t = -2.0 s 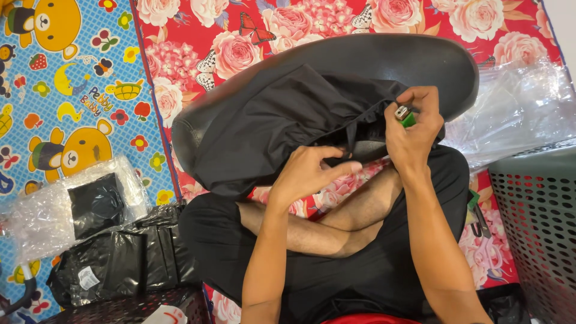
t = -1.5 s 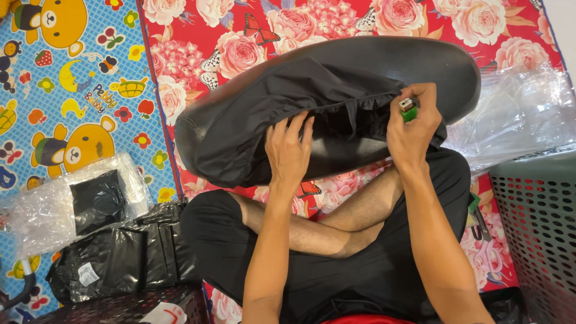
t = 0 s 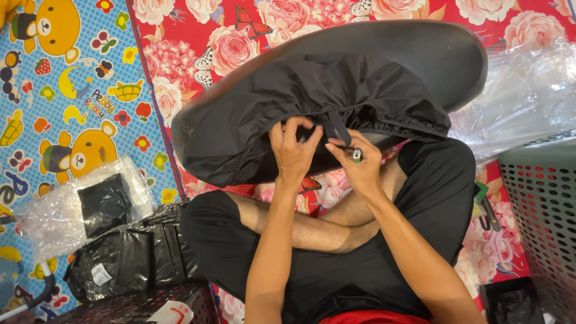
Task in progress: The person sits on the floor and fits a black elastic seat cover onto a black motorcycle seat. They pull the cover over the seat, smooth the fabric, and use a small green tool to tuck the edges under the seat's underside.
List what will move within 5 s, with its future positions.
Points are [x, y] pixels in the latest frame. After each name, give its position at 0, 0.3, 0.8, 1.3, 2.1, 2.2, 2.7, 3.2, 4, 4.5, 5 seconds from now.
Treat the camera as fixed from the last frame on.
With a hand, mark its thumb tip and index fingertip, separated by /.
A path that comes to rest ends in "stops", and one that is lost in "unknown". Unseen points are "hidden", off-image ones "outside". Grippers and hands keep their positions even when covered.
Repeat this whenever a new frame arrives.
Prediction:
black elastic seat cover: [311, 97] [311, 95] [308, 98] [307, 98] [297, 100] [299, 99] [309, 97] [310, 96] [311, 96] [312, 98] [318, 100]
green lighter: [356, 155] [362, 154] [359, 158] [363, 158] [349, 146] [353, 144] [358, 147] [360, 159] [369, 152] [353, 156] [366, 143]
left hand: [316, 124]/[308, 129] [321, 130]/[319, 127] [321, 123]/[317, 130] [320, 122]/[316, 124] [317, 119]/[315, 122] [318, 119]/[317, 121] [332, 126]/[323, 120] [328, 125]/[321, 119] [325, 126]/[319, 123] [328, 133]/[326, 133] [329, 145]/[310, 154]
right hand: [325, 145]/[331, 140] [330, 145]/[334, 140] [328, 150]/[334, 148] [332, 148]/[336, 154] [326, 131]/[333, 117] [328, 131]/[333, 119] [337, 129]/[338, 123] [336, 136]/[339, 133] [361, 131]/[355, 127] [331, 138]/[333, 130] [342, 131]/[345, 132]

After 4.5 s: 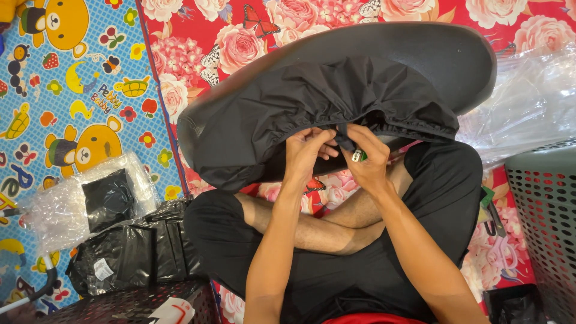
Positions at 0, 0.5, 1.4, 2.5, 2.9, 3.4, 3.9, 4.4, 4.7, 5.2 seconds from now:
black elastic seat cover: [320, 97] [325, 100] [326, 102] [316, 106] [286, 90] [314, 92] [312, 86] [307, 85] [303, 84] [307, 80]
green lighter: [359, 156] [372, 144] [377, 144] [443, 113] [466, 83] [516, 173] hidden hidden hidden hidden
left hand: [334, 133]/[332, 133] [335, 144]/[316, 153] [338, 147]/[333, 140] [248, 153]/[237, 150] [146, 126]/[139, 104] [209, 155]/[215, 128] [273, 128]/[278, 108] [282, 110]/[282, 104] [278, 109]/[278, 105] [290, 110]/[291, 109]
right hand: [338, 138]/[340, 130] [348, 131]/[351, 132] [349, 139]/[353, 128] [437, 116]/[440, 112] [463, 97]/[441, 79] [492, 157]/[501, 148] [472, 224]/[466, 209] [338, 111]/[334, 94] [319, 115]/[319, 105] [350, 104]/[346, 100]

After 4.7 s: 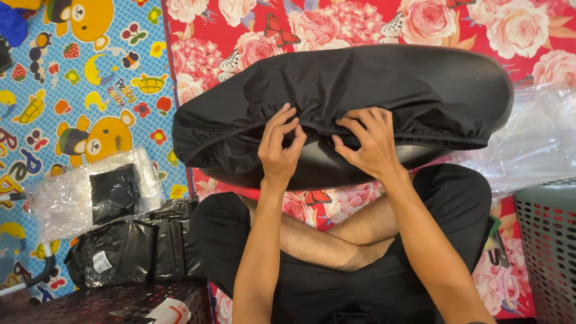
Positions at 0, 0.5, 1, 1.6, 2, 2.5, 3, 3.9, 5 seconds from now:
black elastic seat cover: [324, 101] [329, 98] [334, 103] [322, 97] [323, 97] [306, 104] [311, 105] [325, 112] [336, 113]
left hand: [297, 123]/[298, 119] [309, 125]/[310, 125] [307, 130]/[308, 132] [277, 119]/[282, 115] [308, 120]/[313, 122] [261, 123]/[262, 131] [248, 125]/[255, 137] [257, 132]/[262, 143] [340, 137]/[342, 124]
right hand: [336, 132]/[338, 122] [369, 125]/[366, 121] [375, 127]/[376, 131] [386, 101]/[383, 105] [394, 112]/[391, 119] [448, 95]/[441, 117] [453, 119]/[453, 124] [456, 108]/[438, 121] [364, 132]/[370, 142]

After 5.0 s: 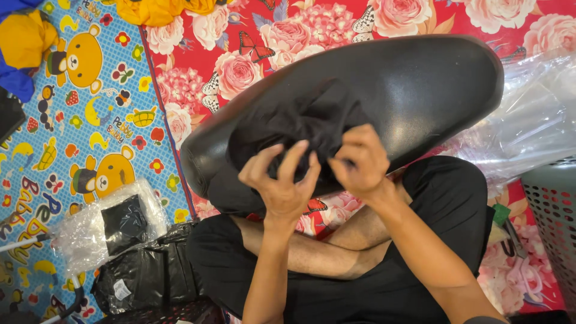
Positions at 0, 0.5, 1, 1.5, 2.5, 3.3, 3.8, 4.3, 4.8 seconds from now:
black elastic seat cover: [297, 131] [279, 158] [311, 143] [314, 141] [307, 156] [319, 160] [327, 153] [322, 155] [337, 146]
left hand: [307, 152]/[301, 143] [219, 170]/[216, 179] [212, 147]/[212, 156] [216, 147]/[212, 148] [244, 156]/[245, 165] [280, 169]/[278, 149] [252, 157]/[253, 154] [215, 142]/[225, 137] [241, 150]/[242, 143]
right hand: [330, 145]/[337, 154] [332, 128]/[338, 127] [399, 91]/[396, 109] [404, 83]/[403, 103] [309, 147]/[309, 149] [359, 122]/[359, 131] [372, 108]/[376, 121] [389, 95]/[388, 106] [406, 91]/[412, 97]

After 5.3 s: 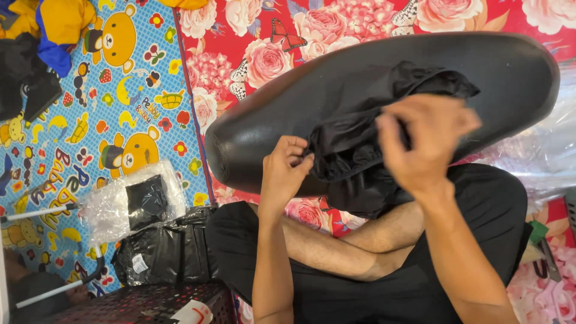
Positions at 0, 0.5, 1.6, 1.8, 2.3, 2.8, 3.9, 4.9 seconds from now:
black elastic seat cover: [373, 140] [358, 156] [358, 132] [351, 145] [358, 151] [333, 144] [346, 121] [368, 107]
left hand: [311, 156]/[306, 148] [283, 154]/[260, 170] [324, 139]/[326, 127] [275, 141]/[279, 129] [290, 138]/[278, 154] [236, 148]/[242, 145] [255, 164]/[283, 135] [315, 142]/[320, 153]
right hand: [386, 113]/[389, 113] [393, 129]/[413, 147] [411, 114]/[419, 111] [460, 101]/[459, 101] [465, 111]/[459, 111] [469, 105]/[467, 93] [528, 74]/[522, 97] [408, 108]/[411, 106]

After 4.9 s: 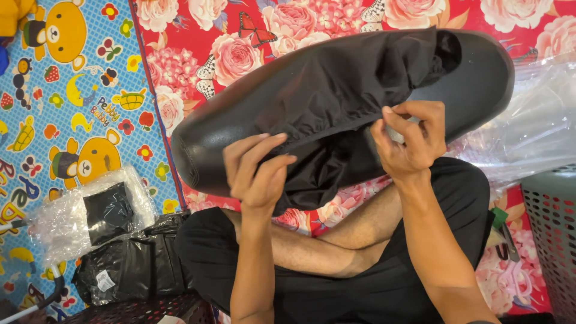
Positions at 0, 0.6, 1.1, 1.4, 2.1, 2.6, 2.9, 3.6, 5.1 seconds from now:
black elastic seat cover: [342, 108] [346, 107] [356, 92] [340, 99] [355, 111] [352, 110] [356, 109] [350, 80] [332, 103]
left hand: [288, 146]/[294, 158] [242, 121]/[247, 128] [256, 128]/[252, 127] [227, 128]/[226, 121] [219, 126]/[230, 135] [203, 124]/[211, 133] [241, 136]/[242, 146] [214, 147]/[198, 143] [205, 150]/[204, 153]
right hand: [381, 108]/[383, 106] [404, 98]/[407, 102] [343, 115]/[335, 116] [375, 99]/[368, 99] [397, 101]/[399, 121] [406, 95]/[411, 115] [404, 91]/[407, 112] [447, 92]/[450, 97] [436, 96]/[431, 93]

